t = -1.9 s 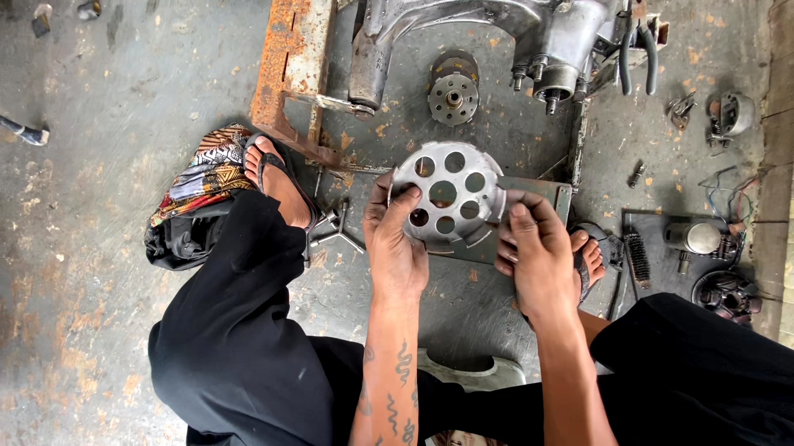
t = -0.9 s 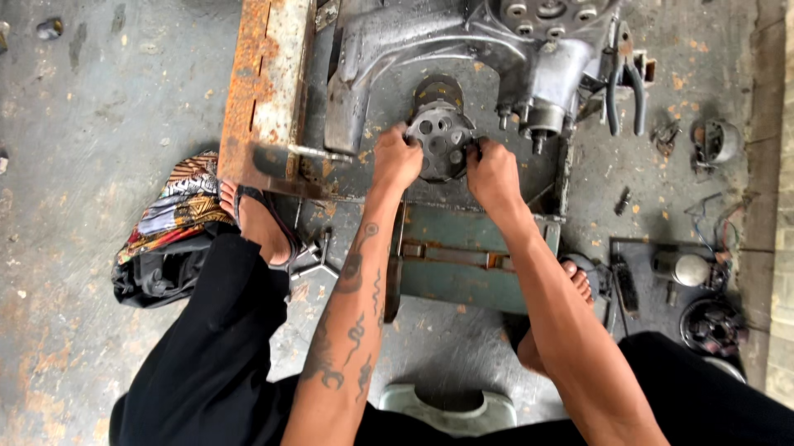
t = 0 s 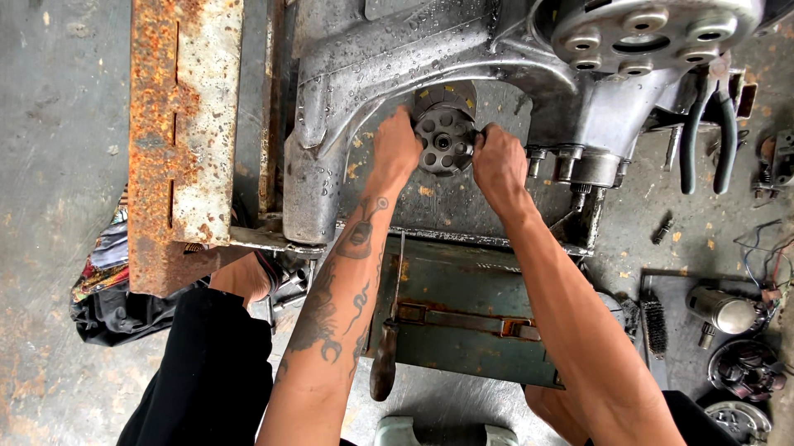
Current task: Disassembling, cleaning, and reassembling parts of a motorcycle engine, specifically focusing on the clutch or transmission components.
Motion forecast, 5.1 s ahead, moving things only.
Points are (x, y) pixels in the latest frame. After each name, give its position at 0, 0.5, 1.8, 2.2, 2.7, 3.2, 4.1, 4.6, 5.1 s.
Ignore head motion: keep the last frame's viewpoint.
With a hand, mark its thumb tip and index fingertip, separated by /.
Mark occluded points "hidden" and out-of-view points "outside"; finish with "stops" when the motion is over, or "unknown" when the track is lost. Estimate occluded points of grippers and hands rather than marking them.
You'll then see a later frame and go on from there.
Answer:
green metal toolbox: (465, 316) (465, 316) (473, 316) (476, 305) (446, 296) (416, 231) (402, 214) (390, 220) (389, 210)
wooden-handled screwdriver: (388, 334) (388, 334) (406, 402) (449, 399) (415, 411) (394, 336) (374, 296) (346, 303) (375, 315)
left hand: (418, 140)/(411, 127) (409, 149)/(394, 144) (350, 367)/(385, 354) (386, 359)/(420, 335) (343, 362)/(385, 338) (302, 288)/(360, 265) (293, 249)/(352, 234) (264, 251)/(324, 244) (347, 267)/(362, 247)
right hand: (475, 141)/(479, 150) (455, 178)/(453, 171) (459, 344)/(472, 318) (456, 331)/(468, 322) (428, 318)/(447, 318) (387, 244)/(412, 247) (372, 204)/(394, 217) (360, 186)/(375, 204) (361, 209)/(379, 222)

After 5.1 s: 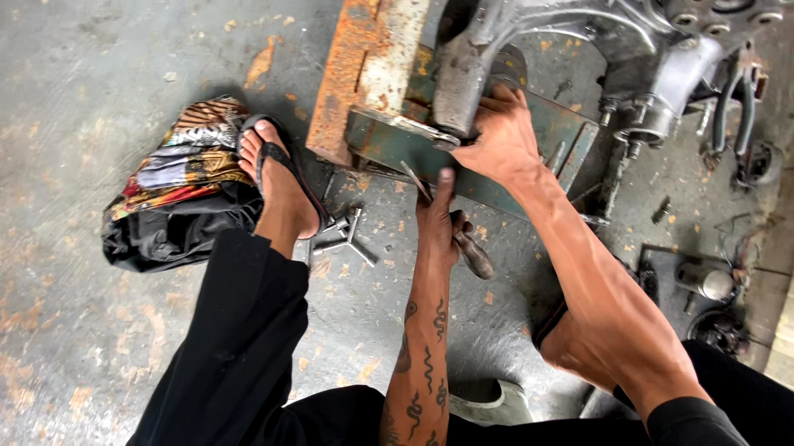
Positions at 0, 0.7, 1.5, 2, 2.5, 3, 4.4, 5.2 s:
green metal toolbox: (471, 139) (461, 134) (446, 125) (446, 122) (435, 126) stops
wooden-handled screwdriver: (453, 227) (465, 221) (443, 211) (445, 229) (476, 333) (469, 349) (461, 269) (503, 225)
pale green plastic stool: (488, 406) (488, 406) (488, 406) (488, 406) (488, 406) (488, 406) (492, 320) (470, 311)
left hand: (448, 171)/(444, 169) (470, 157)/(427, 174) (440, 147)/(413, 151) (433, 161)/(443, 198) (492, 283)/(499, 291) (482, 302)/(492, 310) (499, 244)/(472, 259) (538, 218)/(506, 239)
right hand: (456, 129)/(474, 140) (447, 128)/(478, 135) (472, 107)/(460, 106) (518, 123)/(547, 116) (509, 307)/(508, 326) (496, 321)/(493, 316) (457, 300)/(460, 291) (484, 246)/(483, 252)

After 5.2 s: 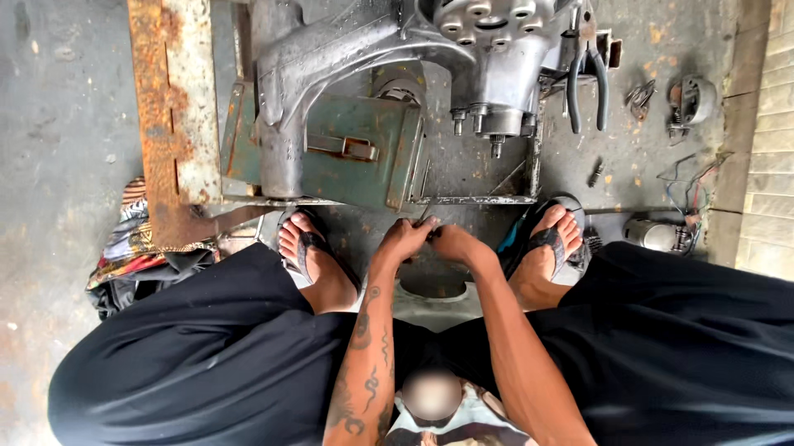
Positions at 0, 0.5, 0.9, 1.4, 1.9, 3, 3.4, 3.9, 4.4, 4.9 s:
wooden-handled screwdriver: (416, 229) (392, 246) (84, 281) (210, 282) (258, 226) (235, 245) hidden hidden hidden hidden
Y-shaped socket wrench: (299, 250) (299, 250) (299, 250) (299, 250) (294, 262) (308, 286) (244, 186) outside outside outside
left hand: (441, 220)/(427, 240) (404, 197)/(435, 215) outside/(52, 171) (204, 276)/(218, 266) (252, 274)/(242, 268) (273, 290)/(269, 289) (126, 239)/(120, 228) unknown
right hand: (428, 240)/(432, 243) (424, 254)/(432, 231) (79, 315)/(135, 299) (233, 295)/(247, 278) (274, 240)/(274, 226) (262, 256)/(261, 257) (153, 277)/(181, 267) unknown

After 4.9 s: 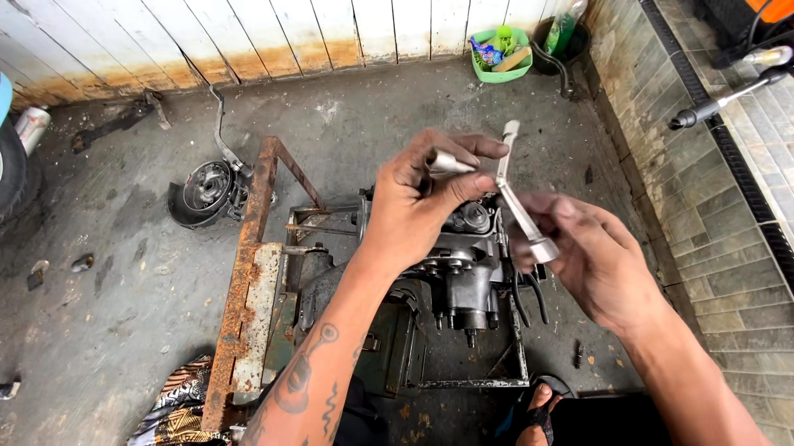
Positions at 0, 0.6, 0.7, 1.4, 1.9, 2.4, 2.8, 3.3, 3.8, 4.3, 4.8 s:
Y-shaped socket wrench: (500, 181) (511, 143) (504, 152) (508, 154) (513, 160) (483, 161) (483, 159) (477, 166) (480, 169) (485, 176) (482, 176)
left hand: (489, 181)/(472, 168) (471, 156)/(469, 125) (469, 153)/(464, 124) (444, 136)/(437, 120) (463, 164)/(451, 144) (447, 155)/(436, 144) (459, 156)/(446, 143) (451, 153)/(437, 150) (448, 147)/(445, 129) (471, 143)/(470, 114) (460, 137)/(456, 134)
right hand: (559, 210)/(519, 204) (572, 188)/(567, 171) (582, 185)/(578, 176) (525, 194)/(515, 169) (523, 183)/(526, 169) (536, 173)/(536, 175) (546, 166)/(547, 172) (528, 167)/(528, 175) (527, 167)/(520, 200) (522, 207)/(516, 205) (522, 202)/(516, 192)

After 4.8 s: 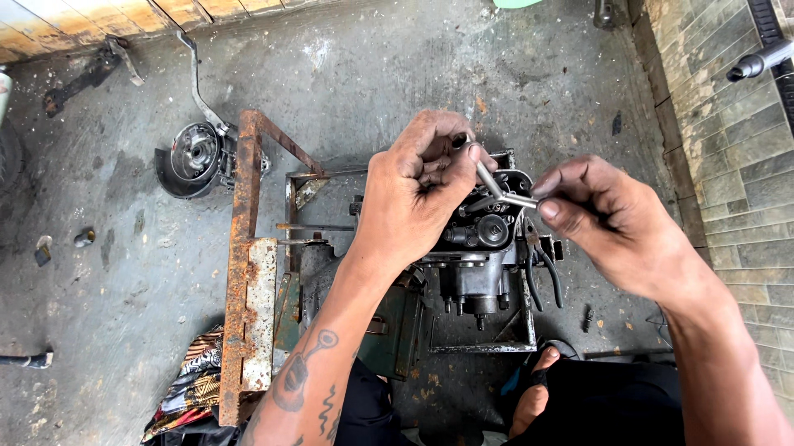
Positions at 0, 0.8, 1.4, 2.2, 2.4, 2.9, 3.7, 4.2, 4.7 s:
Y-shaped socket wrench: (501, 197) (511, 200) (512, 233) (504, 219) (497, 230) (500, 229) (506, 209) (496, 222) (505, 203)
left hand: (474, 153)/(469, 149) (543, 270)/(525, 239) (547, 149)/(535, 105) (490, 282)/(512, 234) (434, 225)/(452, 194) (486, 190)/(480, 125) (489, 263)/(509, 234) (459, 216)/(451, 190) unknown
right hand: (547, 213)/(539, 198) (513, 115)/(505, 98) (518, 246)/(517, 222) (496, 145)/(496, 148) (533, 159)/(515, 163) (527, 277)/(517, 235) (553, 146)/(555, 149) (546, 216)/(521, 177) (547, 231)/(519, 214)

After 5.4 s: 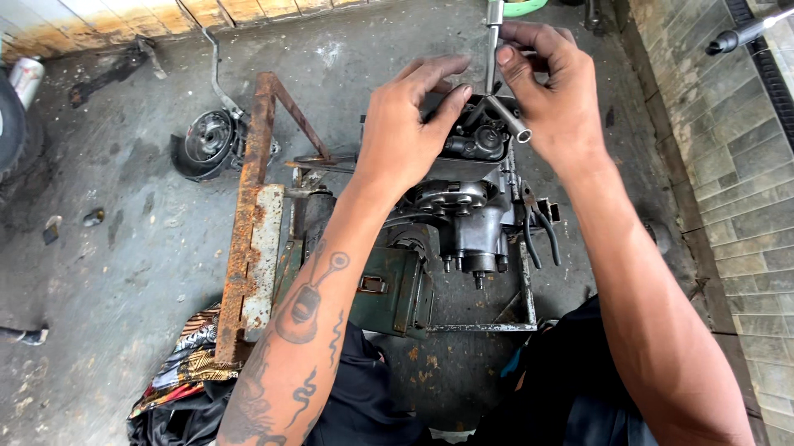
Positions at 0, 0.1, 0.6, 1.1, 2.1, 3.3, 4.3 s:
Y-shaped socket wrench: (489, 97) (493, 93) (507, 92) (495, 86) (494, 99) (492, 97) (496, 91)
left hand: (468, 94)/(473, 62) (468, 104)/(466, 70) (484, 111)/(491, 104) (474, 93)/(486, 46) (533, 50)/(549, 16) (447, 78)/(476, 46) (482, 88)/(485, 31)
right hand: (503, 50)/(498, 36) (503, 62)/(496, 52) (533, 110)/(523, 88) (560, 59)/(567, 43) (483, 139)/(512, 121) (497, 133)/(528, 76) (506, 111)/(500, 73)

